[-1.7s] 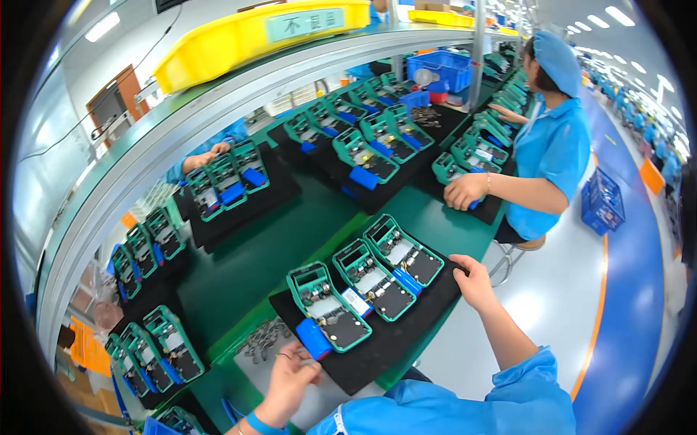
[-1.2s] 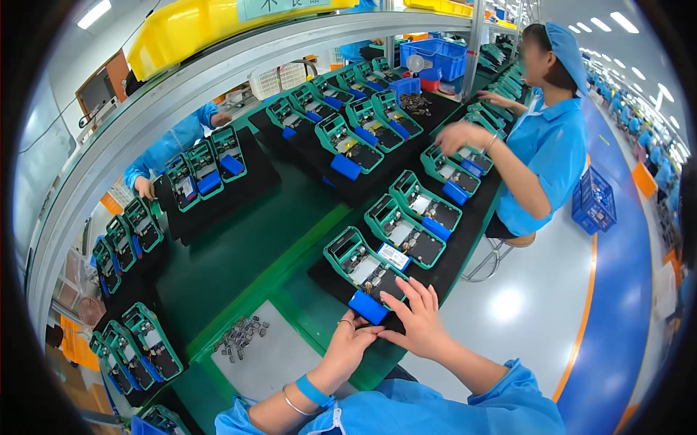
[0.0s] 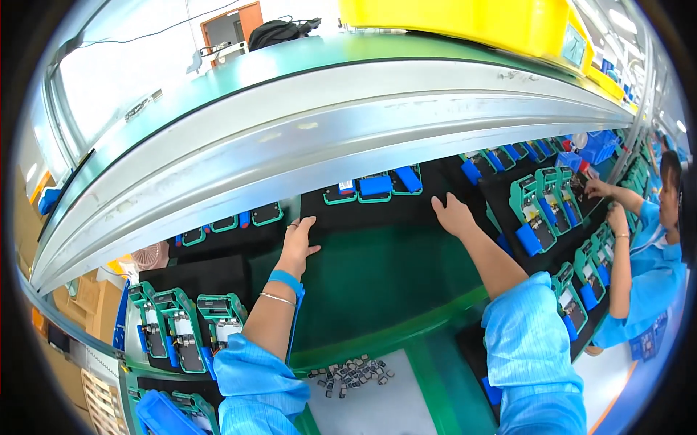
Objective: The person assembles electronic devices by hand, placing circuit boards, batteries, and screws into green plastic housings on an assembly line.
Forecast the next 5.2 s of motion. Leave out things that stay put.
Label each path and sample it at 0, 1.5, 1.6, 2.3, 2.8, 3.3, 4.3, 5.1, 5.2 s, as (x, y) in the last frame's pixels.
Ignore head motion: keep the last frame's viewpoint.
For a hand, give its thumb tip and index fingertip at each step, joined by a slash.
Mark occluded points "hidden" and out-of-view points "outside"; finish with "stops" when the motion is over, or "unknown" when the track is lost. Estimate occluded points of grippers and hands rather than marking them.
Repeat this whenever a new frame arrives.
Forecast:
black foam tray with three green housings: (372, 196) (378, 283) stops
blue battery pack: (346, 188) (343, 308) (347, 302) (283, 321) (294, 314) (290, 325) stops
small dark connector piece: hidden hidden hidden (400, 376) (402, 372) (346, 291) hidden hidden hidden
left hand: (316, 219)/(308, 217) (361, 337)/(343, 296) (369, 325)/(360, 285) (348, 336)/(333, 307) (363, 330)/(360, 303) (373, 332)/(367, 319) (375, 329)/(370, 319) (358, 327)/(355, 313) (358, 327)/(355, 313)
right hand: (435, 198)/(452, 193) (397, 377)/(394, 369) (395, 377)/(393, 370) (413, 386)/(411, 383) (422, 381)/(419, 378) (361, 295)/(355, 292) (356, 266)/(352, 266) unknown

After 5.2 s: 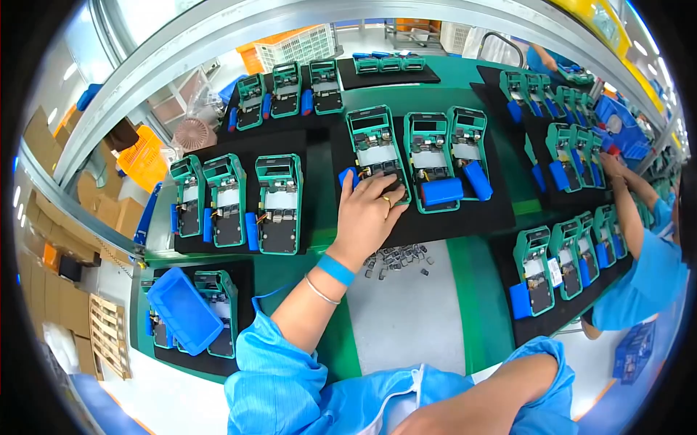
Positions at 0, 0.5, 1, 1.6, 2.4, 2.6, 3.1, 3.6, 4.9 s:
blue battery pack: (442, 191) (442, 191) (456, 188) (418, 169) (405, 163) (399, 165) stops
blue battery pack: (477, 181) (477, 181) (477, 181) (477, 181) hidden hidden hidden hidden (490, 186)
small dark connector piece: hidden hidden hidden (419, 272) (457, 178) (440, 167) (429, 158) hidden hidden
left hand: (401, 208)/(402, 193) (426, 213)/(431, 176) (446, 210)/(454, 175) (416, 165)/(416, 143) (442, 216)/(437, 175) (438, 213)/(434, 174) (439, 214)/(434, 175) (438, 215)/(433, 176) (489, 198)/(494, 164)
right hand: outside outside (433, 266)/(429, 258) (441, 279)/(434, 272) (464, 187)/(464, 182) (450, 169)/(452, 166) (449, 167)/(450, 161) (447, 153)/(446, 149) (435, 277)/(438, 268)

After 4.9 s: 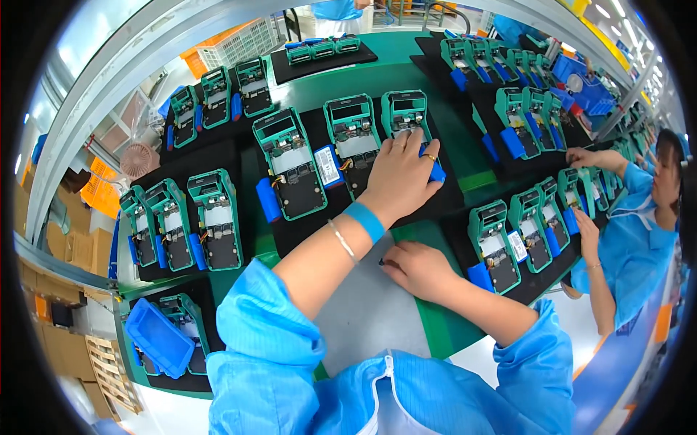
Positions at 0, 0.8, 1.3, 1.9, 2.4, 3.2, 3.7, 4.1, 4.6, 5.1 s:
blue battery pack: (435, 169) (408, 180) (405, 161) (417, 144) (395, 162) (395, 167) (391, 166) (388, 166) (385, 165) (376, 152)
small dark connector piece: hidden hidden hidden (411, 264) (412, 207) (401, 207) (428, 199) (420, 189) (427, 183) (435, 147)
left hand: (435, 181)/(437, 144) (409, 188)/(409, 171) (401, 185)/(412, 166) (429, 146)/(418, 123) (404, 152)/(398, 113) (404, 168)/(407, 157) (413, 168)/(412, 168) (423, 162)/(411, 155) (392, 169)/(394, 143) (425, 198)/(418, 158)
right hand: (388, 270)/(390, 260) (376, 270)/(376, 265) (386, 275)/(387, 271) (413, 270)/(413, 266) (416, 212)/(411, 208) (407, 213)/(405, 209) (433, 204)/(428, 200) (429, 193)/(425, 192) (435, 182)/(431, 185) (439, 152)/(438, 149)

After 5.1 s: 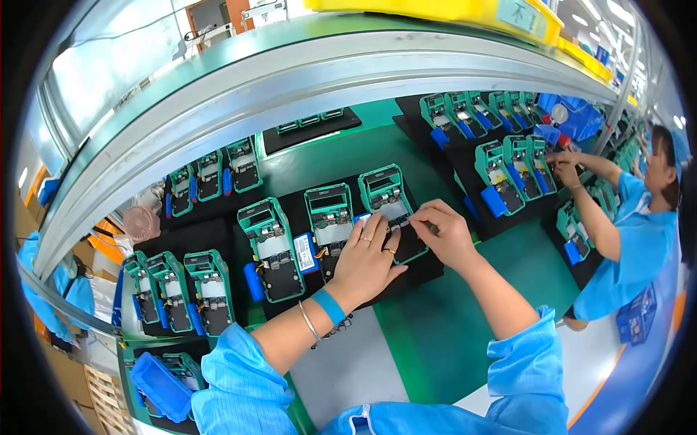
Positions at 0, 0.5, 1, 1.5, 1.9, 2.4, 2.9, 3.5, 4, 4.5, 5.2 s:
black foam tray with three green housings: (335, 239) (335, 239) (335, 239) (335, 239) (337, 238) (357, 261) (468, 352) (537, 303) (525, 296) (523, 284) (420, 332)
blue battery pack: (254, 282) (254, 282) (254, 282) (254, 282) (256, 281) (263, 297) (396, 387) (473, 336) (478, 332) (481, 324) (464, 334)
blue battery pack: (362, 221) (377, 226) stops
small dark connector piece: (412, 220) (394, 212) hidden hidden hidden hidden hidden hidden hidden hidden hidden
left hand: (405, 269)/(396, 231) (408, 268)/(400, 231) (406, 268)/(400, 230) (349, 287)/(339, 250) (284, 274)/(249, 247) (248, 265)/(262, 265) (390, 377)/(384, 350) (478, 325)/(457, 310) (478, 323)/(465, 312) (484, 323)/(477, 312) (328, 288)/(314, 258)
right hand: (416, 223)/(415, 220) (412, 218)/(410, 212) (411, 204)/(409, 200) (418, 226)/(421, 215) (433, 216)/(433, 214) (446, 219)/(445, 234) (535, 301)/(529, 308) (529, 333)/(529, 326) (548, 317)/(561, 312) (546, 298)/(561, 290) (331, 344)/(325, 339)

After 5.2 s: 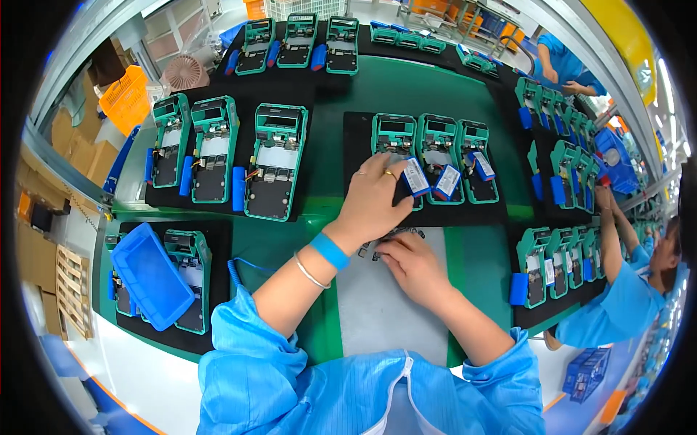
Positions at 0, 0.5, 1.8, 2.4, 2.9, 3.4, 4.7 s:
blue battery pack with white label: (414, 177) (406, 161) (357, 168) stops
left hand: (407, 198)/(405, 162) (417, 171)/(401, 144) (412, 217)/(411, 191) (415, 218)/(413, 191) (415, 218)/(414, 189) (414, 217)/(411, 190) (439, 197)/(438, 168)
right hand: (386, 261)/(382, 253) (400, 274)/(401, 268) (414, 167)/(415, 166) (419, 168)/(418, 164) (420, 173)/(417, 167) (417, 160)/(415, 155) (438, 254)/(438, 248)

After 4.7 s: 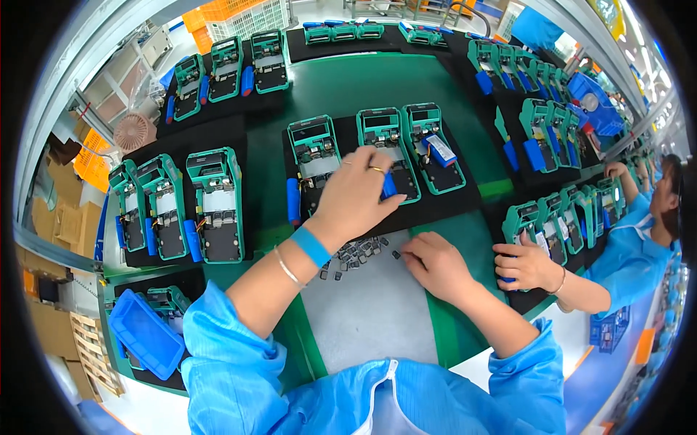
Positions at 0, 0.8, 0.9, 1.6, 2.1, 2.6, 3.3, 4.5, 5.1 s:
blue battery pack with white label: (389, 185) hidden hidden hidden hidden hidden hidden (357, 186) (357, 186)
blue battery pack with white label: (440, 150) (440, 150) (440, 150) (440, 150) (440, 150) (440, 150) (440, 150) (409, 162) hidden
small dark connector piece: (396, 254) (396, 157) (388, 157) (388, 158) hidden hidden hidden hidden hidden
right hand: (408, 259)/(407, 253) (406, 163)/(407, 160) (403, 161)/(404, 158) (407, 163)/(406, 158) (403, 149)/(402, 144) (393, 251)/(393, 244) (406, 250)/(407, 244) (468, 183)/(469, 181) (449, 153)/(450, 149)

